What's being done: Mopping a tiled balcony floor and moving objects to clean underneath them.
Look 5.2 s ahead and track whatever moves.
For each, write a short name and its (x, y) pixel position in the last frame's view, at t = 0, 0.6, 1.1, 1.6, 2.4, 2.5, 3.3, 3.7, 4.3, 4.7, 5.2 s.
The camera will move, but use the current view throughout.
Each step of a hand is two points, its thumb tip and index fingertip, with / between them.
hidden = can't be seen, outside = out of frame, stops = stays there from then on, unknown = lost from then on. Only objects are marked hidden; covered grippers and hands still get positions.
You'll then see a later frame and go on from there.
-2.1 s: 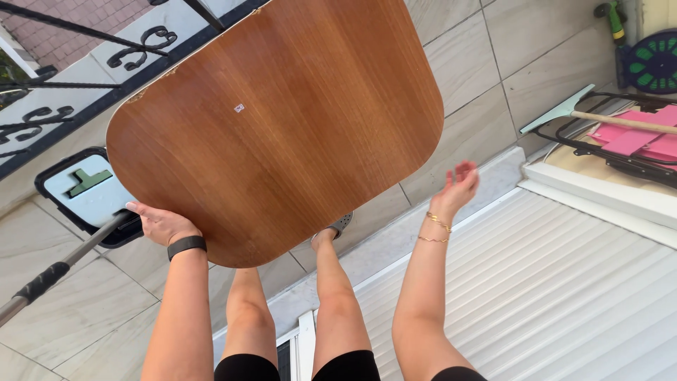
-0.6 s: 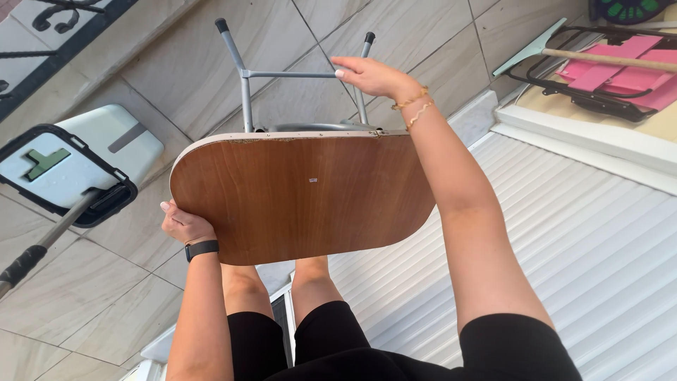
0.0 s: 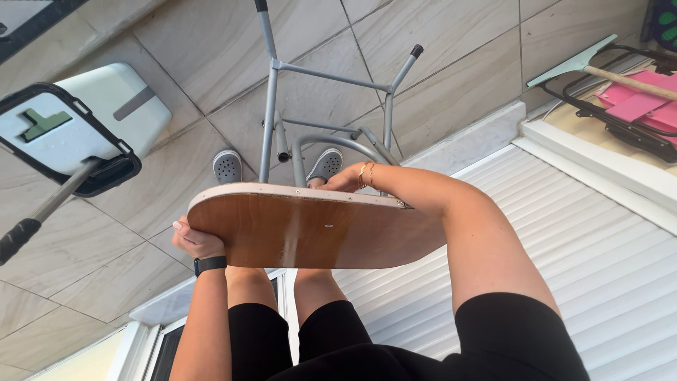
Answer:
wooden folding table: (317, 217) (311, 218) (301, 145) (305, 140) (285, 62) (291, 55) (311, 119) (335, 146) (562, 238) outside outside
left hand: (174, 219)/(199, 228) (173, 217)/(201, 225) (140, 175)/(178, 177) (133, 168)/(164, 173) (15, 43)/(51, 74) (9, 35)/(50, 67) (153, 125)/(153, 140) (198, 173)/(200, 186) (276, 223)/(290, 203) (622, 32)/(576, 38) unknown
right hand: (312, 185)/(315, 188) (325, 166)/(324, 148) (512, 146)/(516, 137) (430, 200)/(411, 182) (365, 119)/(353, 99) (356, 112)/(344, 91) (393, 229)/(364, 186) (364, 182)/(364, 172) (581, 249)/(585, 222) outside outside

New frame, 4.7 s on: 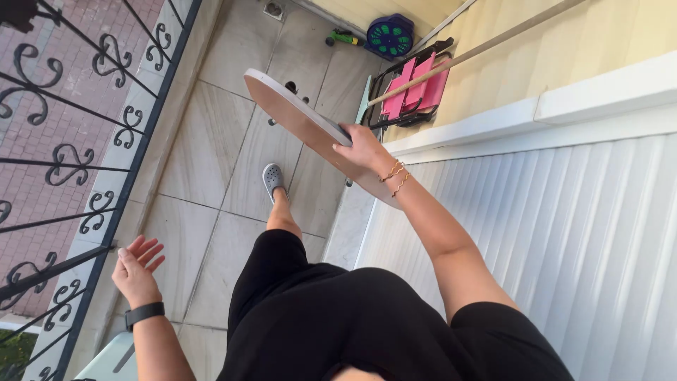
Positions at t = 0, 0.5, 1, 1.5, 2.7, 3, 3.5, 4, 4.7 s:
wooden folding table: (320, 135) (360, 39) (390, 46) (390, 45) (401, 34) (398, 26) hidden hidden hidden
left hand: (122, 250)/(144, 240) (124, 59)/(148, 64) (182, 11)/(198, 23) outside (203, 48)/(216, 55) (208, 22)/(219, 29) (191, 200)/(182, 195) outside outside
right hand: (336, 149)/(341, 127) (369, 36)/(374, 31) (405, 32)/(411, 44) (403, 31)/(406, 43) (406, 53)/(414, 57) (397, 22)/(421, 15) (189, 28)/(214, 53) (97, 359)/(99, 357) outside

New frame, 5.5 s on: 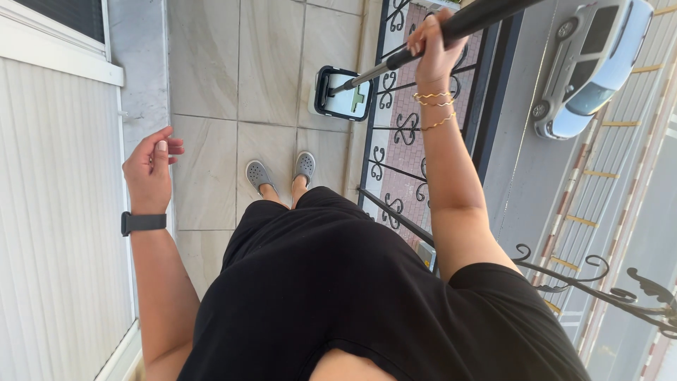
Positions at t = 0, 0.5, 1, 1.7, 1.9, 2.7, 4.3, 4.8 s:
flat mop with metal pole and black grip: (394, 64) (417, 81) (434, 93) (421, 99) (437, 101) (403, 101) (403, 170) (382, 166)
left hand: (161, 142)/(171, 130) (154, 133)/(165, 123) (161, 125)/(172, 115) (162, 121)/(173, 111) (190, 109)/(199, 99) (202, 133)/(212, 124) (370, 114)/(355, 98) (344, 109)/(336, 96)

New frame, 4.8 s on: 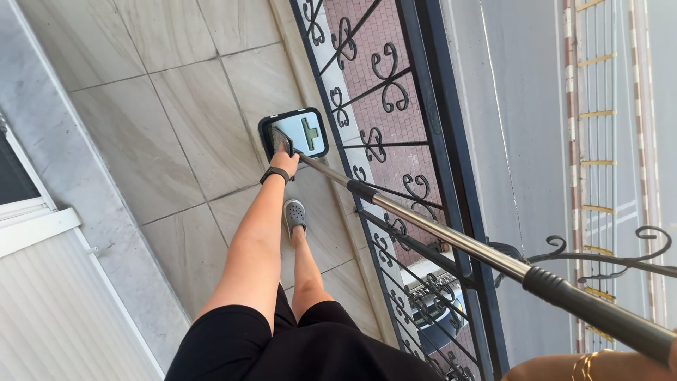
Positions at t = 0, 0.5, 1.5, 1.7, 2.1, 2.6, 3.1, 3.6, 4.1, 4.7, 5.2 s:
flat mop with metal pole and black grip: (362, 190) (362, 185) (118, 66) outside outside outside outside outside (267, 22) outside outside
left hand: (296, 151)/(283, 140) (257, 151)/(234, 139) (228, 56)/(232, 37) (141, 3)/outside outside outside outside (257, 7)/outside (316, 96)/(311, 89) (226, 12)/outside outside

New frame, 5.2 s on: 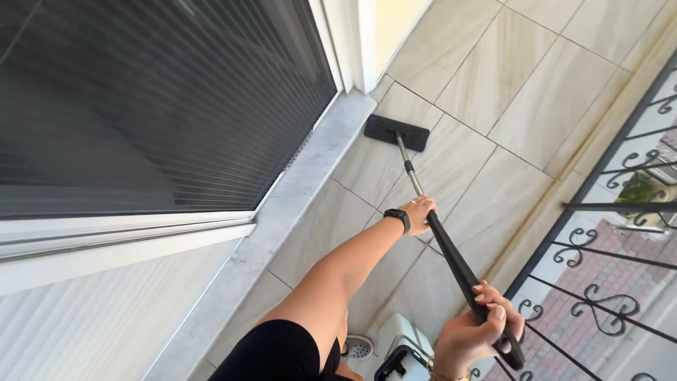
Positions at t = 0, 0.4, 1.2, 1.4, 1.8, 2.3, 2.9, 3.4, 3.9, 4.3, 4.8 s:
flat mop with metal pole and black grip: (415, 182) (388, 233) (397, 235) (393, 236) (403, 214) (440, 176) (448, 252) (480, 287) (525, 217) (517, 335) (448, 368)
left hand: (432, 226)/(434, 210) (426, 275)/(421, 246) (427, 267)/(419, 233) (423, 261)/(418, 233) (422, 246)/(413, 214) (441, 239)/(450, 204) (455, 298)/(462, 289) (474, 336)/(465, 329) (482, 248)/(496, 221) (464, 368)/(484, 356) outside
right hand: (501, 312)/(491, 312) outside outside outside/(415, 375) (370, 347)/(380, 342) (429, 265)/(434, 267) outside outside (482, 309)/(491, 310) outside outside

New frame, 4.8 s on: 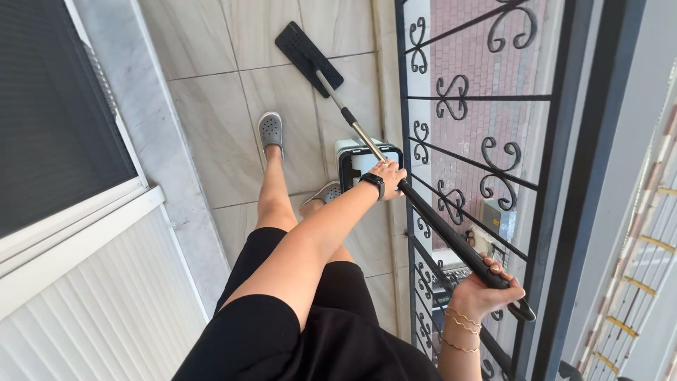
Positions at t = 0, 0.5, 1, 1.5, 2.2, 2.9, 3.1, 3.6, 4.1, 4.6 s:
flat mop with metal pole and black grip: (362, 133) (253, 152) (259, 243) (244, 296) (222, 200) (262, 264) (271, 242) (352, 151) (387, 181) (304, 230)
left hand: (398, 193)/(400, 176) (303, 179)/(299, 159) (317, 248)/(308, 230) (307, 263)/(282, 262) (275, 169)/(264, 166) (305, 236)/(293, 231) (314, 215)/(300, 212) (410, 159)/(394, 147) (439, 215)/(431, 206) (347, 206)/(339, 202)
right hand: (516, 279)/(501, 278) (391, 222)/(386, 223) (386, 315)/(384, 313) outside (316, 282)/(323, 267) (350, 326)/(356, 314) (375, 327)/(377, 318) (489, 255)/(489, 247) (574, 317)/(558, 315) (408, 266)/(423, 261)

